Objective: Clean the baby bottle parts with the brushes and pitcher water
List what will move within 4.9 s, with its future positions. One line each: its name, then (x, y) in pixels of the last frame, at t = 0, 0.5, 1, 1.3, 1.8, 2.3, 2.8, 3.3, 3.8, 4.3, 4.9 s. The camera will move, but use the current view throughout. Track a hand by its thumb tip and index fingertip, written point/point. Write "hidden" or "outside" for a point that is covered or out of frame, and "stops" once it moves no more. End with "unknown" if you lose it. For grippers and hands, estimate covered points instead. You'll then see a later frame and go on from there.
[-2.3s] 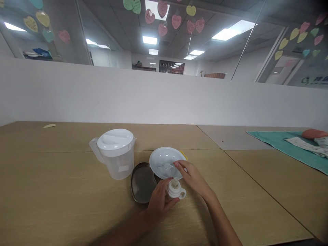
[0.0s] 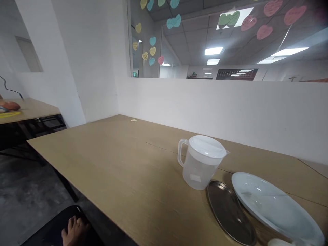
baby bottle with white handles: hidden hidden hidden outside (310, 240) (319, 244) (317, 245) (311, 241) stops
white screw collar ring: hidden hidden hidden (284, 230) (290, 229) (298, 226) (297, 230) outside outside (325, 183) (298, 182)
clear silicone nipple: hidden hidden hidden (311, 234) (324, 232) outside outside outside outside outside outside
bottle straw with disc and white weight: hidden hidden hidden hidden hidden hidden hidden outside (318, 191) (287, 200) hidden

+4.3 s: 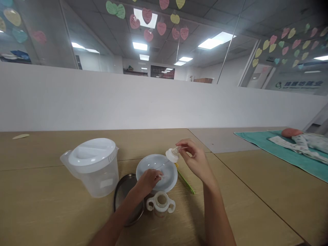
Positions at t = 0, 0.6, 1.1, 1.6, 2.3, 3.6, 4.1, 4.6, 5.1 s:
translucent pitcher with white lid: (96, 167) (96, 167) (96, 167) (96, 167) (96, 167) (100, 166) (116, 160) (111, 161) (118, 161)
white screw collar ring: (172, 156) (161, 162) (159, 164) (155, 171) (155, 183) (157, 186) stops
clear silicone nipple: (176, 151) (163, 158) (164, 157) (170, 155) (165, 168) hidden hidden hidden hidden
left hand: (161, 179)/(164, 178) (165, 169)/(163, 156) (159, 171)/(161, 154) (157, 174)/(159, 162) (157, 189)/(155, 182) (78, 145)/(81, 143) (123, 147)/(115, 134) (129, 150)/(122, 135) (124, 148)/(115, 136)
right hand: (180, 149)/(177, 147) (167, 160)/(162, 152) (164, 155)/(163, 165) (168, 153)/(169, 154) (166, 165)/(167, 162) (187, 168)/(185, 168) (190, 168)/(188, 168) (186, 171)/(186, 173) (185, 172)/(185, 174)

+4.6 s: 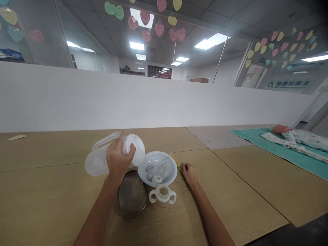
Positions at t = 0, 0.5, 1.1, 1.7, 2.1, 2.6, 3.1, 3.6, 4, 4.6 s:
translucent pitcher with white lid: (115, 156) (122, 156) (123, 162) (133, 170) (133, 169) (135, 169) (139, 162) (110, 154) (108, 159) (104, 160)
left hand: (132, 145)/(124, 132) (127, 143)/(118, 132) (123, 145)/(117, 133) (143, 156)/(137, 140) (150, 159)/(143, 142) (151, 160)/(138, 137) (124, 144)/(111, 133) (84, 141)/(72, 141) (82, 143)/(73, 147) (77, 149)/(66, 147)

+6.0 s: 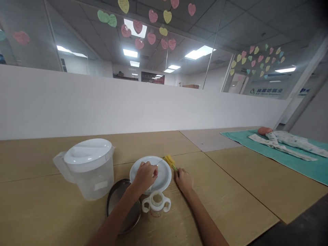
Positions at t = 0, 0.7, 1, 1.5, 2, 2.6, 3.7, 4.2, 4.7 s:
bottle straw with disc and white weight: hidden (154, 161) (151, 161) (153, 162) (154, 162) (155, 164) (121, 201) hidden hidden
yellow sponge brush with green handle: (174, 168) (180, 167) (169, 173) (175, 177) (174, 183) (175, 184) (174, 180) (176, 178) (176, 177)
left hand: (154, 174)/(156, 176) (157, 162)/(158, 159) (156, 159)/(159, 157) (156, 159)/(159, 157) (155, 159)/(158, 157) (157, 160)/(160, 158) (132, 185)/(129, 188) (143, 177)/(144, 174) (155, 182)/(154, 174)
right hand: (177, 172)/(178, 174) (181, 172)/(179, 166) (174, 178)/(170, 168) (180, 178)/(175, 169) (178, 180)/(174, 178) (180, 182)/(176, 181) (182, 182)/(180, 183) (182, 180)/(180, 176) (181, 179)/(179, 176)

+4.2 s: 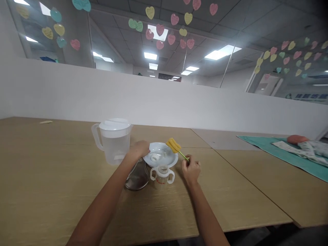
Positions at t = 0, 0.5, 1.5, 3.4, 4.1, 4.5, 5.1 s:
clear bottle cap: hidden hidden (163, 147) hidden (135, 161) stops
clear silicone nipple: hidden hidden hidden hidden hidden (161, 141) (142, 158)
left hand: (152, 152)/(153, 151) (161, 159)/(162, 154) (160, 148)/(163, 137) unknown

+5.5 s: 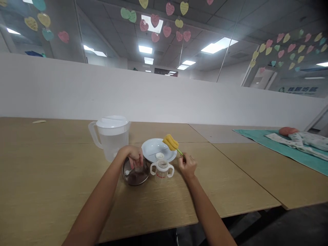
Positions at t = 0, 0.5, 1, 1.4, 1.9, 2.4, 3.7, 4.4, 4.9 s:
white screw collar ring: (160, 156) (160, 156) (159, 156) (161, 142) (159, 135) (141, 154) (141, 164) (145, 163) (147, 163)
yellow sponge brush with green handle: (178, 150) (178, 150) (178, 150) (177, 150) (180, 150) (179, 149) (180, 148) (191, 145) (191, 145)
left hand: (139, 167)/(142, 167) (143, 165)/(141, 164) (160, 159)/(159, 158) (161, 141)/(161, 144) (156, 132)/(157, 135) (139, 162)/(144, 155) (143, 164)/(140, 161) unknown
right hand: (182, 157)/(181, 157) (182, 157)/(181, 157) (182, 157)/(181, 157) (182, 157)/(179, 157) (183, 158)/(180, 156) (183, 157)/(181, 157) (184, 156)/(181, 155) (194, 154)/(191, 154) (194, 154)/(192, 155)

